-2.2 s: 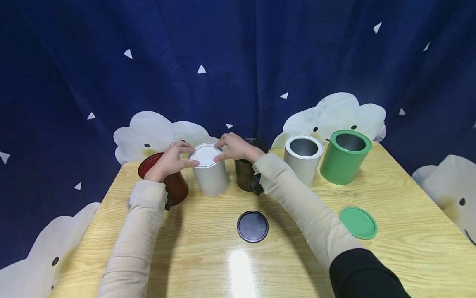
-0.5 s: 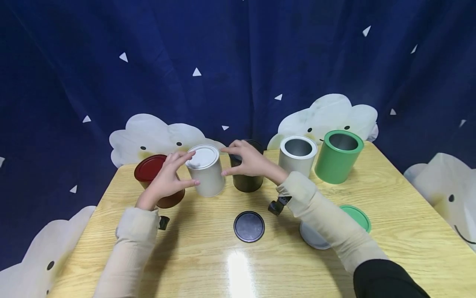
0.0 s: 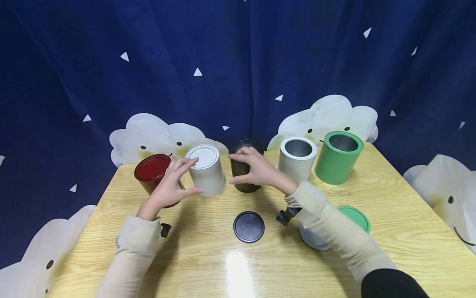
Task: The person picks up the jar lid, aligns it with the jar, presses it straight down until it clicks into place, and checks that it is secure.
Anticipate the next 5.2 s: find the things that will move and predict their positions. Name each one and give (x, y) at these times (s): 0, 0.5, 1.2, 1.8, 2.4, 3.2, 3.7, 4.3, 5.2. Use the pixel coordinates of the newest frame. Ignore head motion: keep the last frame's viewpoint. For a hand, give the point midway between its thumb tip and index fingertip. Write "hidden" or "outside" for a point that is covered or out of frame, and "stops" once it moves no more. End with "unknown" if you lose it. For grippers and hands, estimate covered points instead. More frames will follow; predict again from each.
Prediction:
black round lid: (248, 227) (248, 227) (248, 227) (248, 227) (248, 227) (248, 227) (247, 226) (248, 225) (250, 217)
left hand: (202, 176) (208, 185) (222, 201) (232, 214) (237, 222) (241, 225) (242, 225) (243, 224) (243, 217)
right hand: (232, 169) (243, 179) (260, 194) (267, 208) (265, 221) (259, 223) (257, 224) (258, 223) (260, 216)

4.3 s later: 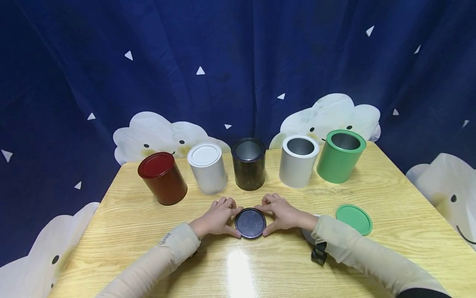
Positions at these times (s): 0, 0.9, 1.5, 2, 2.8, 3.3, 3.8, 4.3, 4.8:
black round lid: (250, 223) (252, 215) (250, 209) (250, 205) (251, 194) (252, 187) (253, 179) (252, 169) (253, 160)
left hand: (245, 222) (245, 215) (243, 209) (243, 205) (241, 195) (245, 188) (244, 180) (244, 171) (245, 162)
right hand: (260, 221) (262, 214) (261, 207) (261, 203) (262, 192) (264, 186) (264, 178) (264, 169) (265, 160)

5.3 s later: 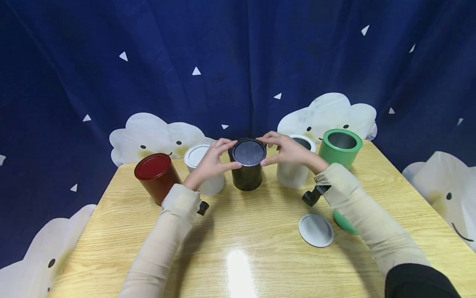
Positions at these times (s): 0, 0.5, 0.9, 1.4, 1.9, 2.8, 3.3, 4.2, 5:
black round lid: (249, 152) (249, 146) (247, 143) (245, 142) (245, 143) (246, 148) stops
left hand: (241, 153) (241, 147) (239, 145) (238, 143) (239, 144) (239, 148) stops
right hand: (261, 152) (260, 145) (258, 142) (257, 141) (257, 143) (257, 147) stops

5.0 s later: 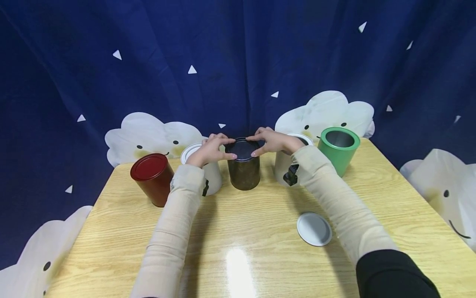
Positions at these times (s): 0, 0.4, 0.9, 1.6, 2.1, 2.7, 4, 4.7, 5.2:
left hand: (238, 149) (236, 150) (238, 147) (241, 156) (246, 164) (255, 172) (288, 205) (296, 216) (300, 220)
right hand: (252, 148) (253, 148) (256, 146) (267, 153) (281, 162) (299, 174) (330, 209) (327, 220) (326, 222)

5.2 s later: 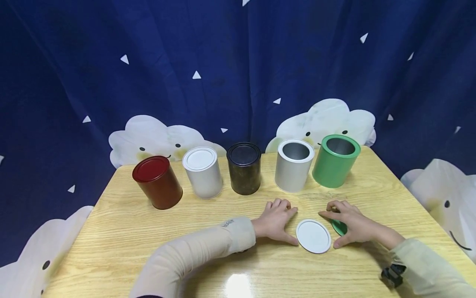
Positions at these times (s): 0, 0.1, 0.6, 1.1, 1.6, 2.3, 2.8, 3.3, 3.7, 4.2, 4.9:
white round lid: (314, 236) (314, 236) (314, 236) (313, 236) (313, 232) (312, 221) (311, 216) (311, 211) (310, 207) (308, 196) (305, 180)
left hand: (300, 226) (301, 228) (304, 232) (305, 235) (304, 232) (304, 217) (303, 212) (300, 207) (299, 203) (299, 194) (296, 177)
right hand: (327, 229) (326, 229) (324, 229) (322, 232) (323, 230) (322, 220) (322, 214) (322, 209) (322, 206) (321, 196) (318, 181)

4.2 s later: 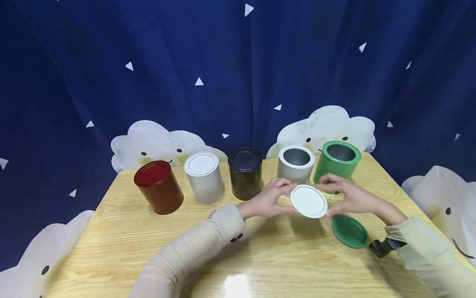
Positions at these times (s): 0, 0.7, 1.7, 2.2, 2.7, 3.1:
white round lid: (309, 201) (306, 185) (300, 160) (299, 154) stops
left hand: (300, 198) (297, 182) (291, 159) (290, 153) stops
right hand: (321, 201) (319, 186) (312, 160) (312, 154) stops

